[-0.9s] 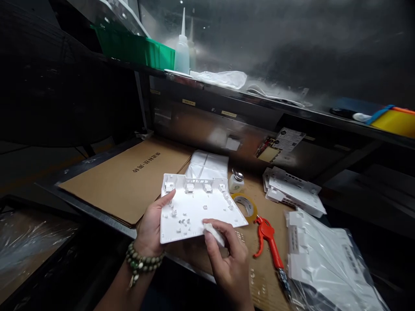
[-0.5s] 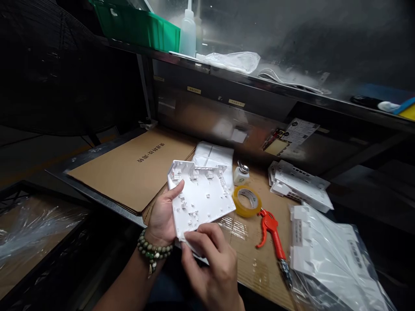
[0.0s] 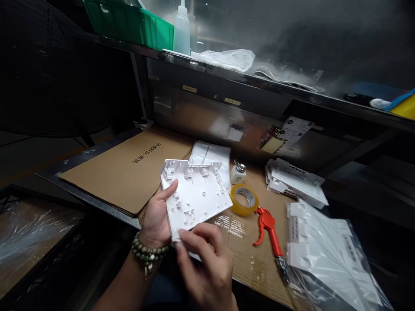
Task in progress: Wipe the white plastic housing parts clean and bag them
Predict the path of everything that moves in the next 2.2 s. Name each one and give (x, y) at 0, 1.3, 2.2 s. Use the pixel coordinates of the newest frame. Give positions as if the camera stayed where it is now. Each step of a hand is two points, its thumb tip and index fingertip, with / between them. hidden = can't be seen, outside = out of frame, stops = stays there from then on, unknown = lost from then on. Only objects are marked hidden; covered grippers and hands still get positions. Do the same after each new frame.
white plastic housing: (195, 195) (174, 218) (195, 218)
small white wiping cloth: (184, 244) (239, 196) (212, 187)
left hand: (181, 179)/(183, 172) (148, 204)/(144, 188) (200, 204)/(197, 182)
right hand: (183, 244)/(179, 234) (245, 194)/(241, 189) (219, 197)/(217, 186)

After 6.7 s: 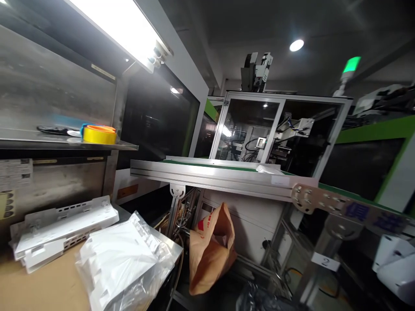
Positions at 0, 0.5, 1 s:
red air blow gun: hidden (54, 292) outside

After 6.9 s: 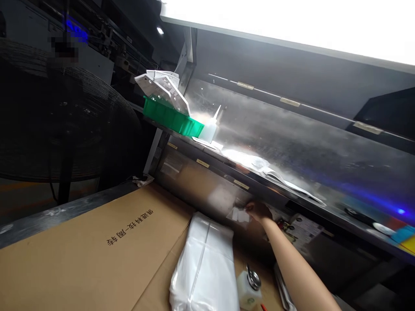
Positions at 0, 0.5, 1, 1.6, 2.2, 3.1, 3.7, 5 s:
white sponge block: (241, 215) (245, 212) (265, 218) hidden hidden hidden hidden hidden
right hand: (244, 209)/(247, 209) (247, 206)/(249, 203) (267, 216)/(269, 213) unknown

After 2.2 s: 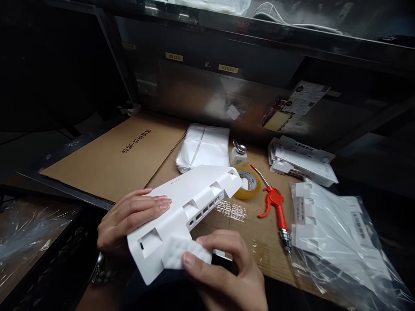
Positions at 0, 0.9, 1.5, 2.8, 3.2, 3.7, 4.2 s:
white plastic housing: (184, 214) (186, 224) (186, 221) (181, 224) (182, 226) (187, 214) (171, 225)
white sponge block: (185, 254) (187, 250) (182, 249) (177, 230) (173, 261) (190, 288) (180, 219)
left hand: (153, 219)/(167, 208) (158, 227)/(170, 218) (161, 222)/(174, 216) (162, 217)/(169, 210) (162, 220)/(169, 212) (158, 215)/(162, 203) (162, 216)/(168, 208)
right hand: (201, 252)/(191, 248) (211, 252)/(186, 253) (208, 249)/(182, 254) (203, 244)/(183, 240) (194, 262)/(176, 258) (208, 298)/(194, 292) (202, 227)/(183, 220)

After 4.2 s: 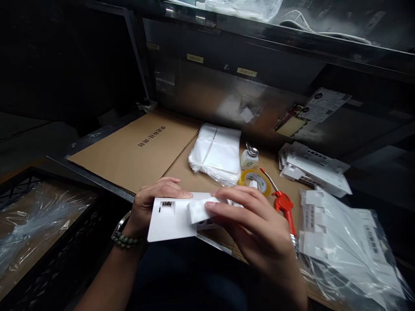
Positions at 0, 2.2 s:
white plastic housing: (191, 216) (207, 207)
white sponge block: (203, 210) (254, 280)
left hand: (183, 207)/(188, 200) (177, 201)/(183, 192)
right hand: (222, 220)/(208, 211) (274, 283)/(270, 285)

